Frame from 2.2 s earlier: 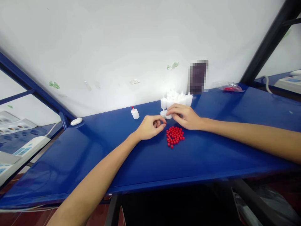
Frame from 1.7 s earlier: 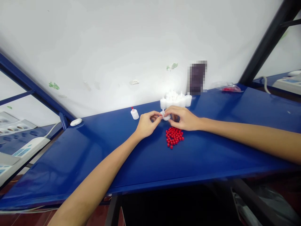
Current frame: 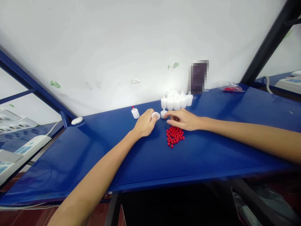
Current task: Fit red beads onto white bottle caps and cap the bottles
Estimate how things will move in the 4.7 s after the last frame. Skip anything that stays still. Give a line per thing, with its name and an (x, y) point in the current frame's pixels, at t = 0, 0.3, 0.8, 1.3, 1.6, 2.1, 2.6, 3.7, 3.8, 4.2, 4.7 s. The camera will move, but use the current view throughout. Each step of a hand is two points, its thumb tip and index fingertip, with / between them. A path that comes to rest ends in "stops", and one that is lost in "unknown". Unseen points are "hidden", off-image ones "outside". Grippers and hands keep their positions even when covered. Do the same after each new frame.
white nozzle cap: (156, 116) (156, 118) (158, 119) (155, 120) (156, 121) (146, 115) (141, 114) stops
white nozzle cap: (163, 113) (163, 113) (163, 113) (163, 113) (164, 112) (164, 111) (165, 112) (166, 118) (167, 117) (170, 117) (168, 119)
red bead: hidden hidden hidden (152, 113) (154, 117) (146, 112) (141, 110) stops
left hand: (156, 114)/(153, 119) (157, 117)/(152, 122) (159, 118)/(156, 121) (155, 122)/(157, 113) (161, 123)/(159, 116) (160, 121)/(165, 119) (158, 119)/(157, 116) (167, 130)/(167, 130) (167, 130)/(168, 130) (167, 127)/(167, 128) (161, 113)/(162, 115)
right hand: (168, 122)/(165, 120) (167, 122)/(164, 121) (167, 121)/(164, 120) (167, 118)/(162, 115) (168, 117)/(160, 112) (170, 115)/(161, 111) (170, 116)/(161, 112) (169, 116)/(166, 118) (169, 116)/(166, 118) (170, 118)/(168, 118) (171, 118)/(166, 119)

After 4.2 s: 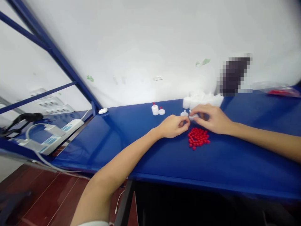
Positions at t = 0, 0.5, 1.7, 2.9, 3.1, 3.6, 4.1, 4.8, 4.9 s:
white nozzle cap: (193, 117) (190, 119) (189, 120) (179, 116) (180, 117) (162, 102) (160, 107) stops
red bead: hidden (182, 113) hidden hidden hidden hidden (160, 103) stops
left hand: (188, 127)/(187, 128) (183, 111)/(183, 114) (184, 112)/(181, 117) (182, 114)/(177, 119) (182, 115)/(178, 121) (165, 104)/(159, 100) (164, 107)/(160, 104) (160, 107)/(160, 104) (158, 107)/(159, 104)

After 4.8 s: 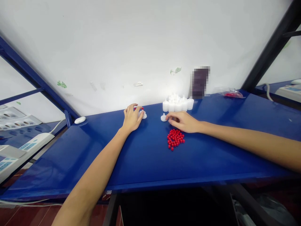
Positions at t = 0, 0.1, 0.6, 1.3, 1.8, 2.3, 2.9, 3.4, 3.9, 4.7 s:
white nozzle cap: (164, 118) (164, 118) (164, 118) (164, 117) (169, 116) (170, 114) (171, 116) (168, 121) stops
left hand: (143, 112)/(143, 109) (141, 112)/(142, 110) (141, 113)/(142, 109) (167, 130)/(170, 129) (185, 138)/(184, 133) (181, 131)/(180, 131) (160, 123)/(163, 123) (163, 118)/(162, 119) (164, 117)/(165, 117) (169, 124)/(170, 117)
right hand: (170, 122)/(166, 121) (170, 122)/(166, 121) (170, 122)/(166, 121) (169, 120)/(162, 120) (172, 110)/(168, 115) (172, 111)/(169, 113) (171, 118)/(169, 117) (171, 122)/(168, 121) (170, 123)/(168, 123) (169, 122)/(168, 119)

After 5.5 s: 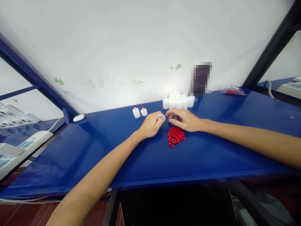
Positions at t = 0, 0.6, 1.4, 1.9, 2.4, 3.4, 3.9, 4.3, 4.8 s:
white nozzle cap: (161, 117) (138, 110) (142, 108) (140, 108) (141, 107) (136, 103) (145, 107) stops
left hand: (163, 117)/(161, 123) (142, 105)/(140, 95) (141, 111)/(146, 104) (140, 109)/(140, 106) (141, 109)/(139, 107) (140, 100)/(140, 103) (142, 105)/(143, 105) (133, 101)/(136, 103) (162, 120)/(164, 120)
right hand: (169, 121)/(166, 118) (169, 121)/(165, 119) (169, 121)/(167, 120) (169, 121)/(166, 120) (169, 121)/(166, 120) (169, 121)/(166, 120) (168, 121)/(166, 120) (177, 110)/(174, 108) (174, 112)/(172, 102)

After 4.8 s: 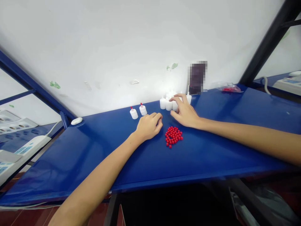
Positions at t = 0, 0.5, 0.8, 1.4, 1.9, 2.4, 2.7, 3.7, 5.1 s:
white nozzle cap: (175, 104) (174, 104) (175, 103) (169, 110) (168, 108) (167, 115) (169, 109) (168, 112) (168, 117)
left hand: (160, 120)/(162, 120) (164, 121)/(163, 112) (161, 120)/(160, 112) (158, 118)/(159, 120) (158, 120)/(157, 125) (166, 125)/(168, 127) (165, 126)/(174, 126) (164, 124)/(167, 124) (165, 123)/(167, 111)
right hand: (172, 112)/(170, 102) (173, 111)/(169, 105) (175, 109)/(171, 102) (171, 113)/(166, 102) (171, 112)/(169, 103) (168, 121)/(164, 115) (171, 113)/(169, 105) (170, 117)/(166, 108) (166, 122)/(168, 111)

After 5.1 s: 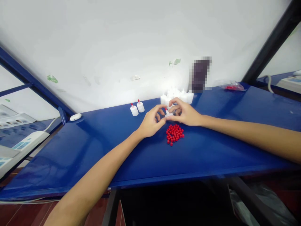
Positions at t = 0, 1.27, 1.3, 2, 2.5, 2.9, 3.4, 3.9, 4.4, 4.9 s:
white nozzle cap: (169, 114) (160, 113) (160, 113) (148, 114) (145, 114) stops
red bead: (166, 109) hidden hidden hidden hidden (142, 109) stops
left hand: (166, 120)/(168, 108) (160, 112)/(162, 116) (160, 112)/(161, 116) (151, 113)/(149, 115) (144, 110)/(145, 110) (163, 120)/(167, 119) (171, 125)/(173, 126) (169, 125)/(175, 126) (170, 126)/(174, 125) (167, 117)/(166, 118)
right hand: (167, 120)/(169, 108) (170, 117)/(169, 115) (170, 117)/(170, 115) (174, 109)/(172, 104) (172, 111)/(168, 109) (173, 111)/(168, 105) (172, 110)/(168, 105) (173, 112)/(169, 106) (171, 116)/(169, 111) (169, 113)/(174, 109)

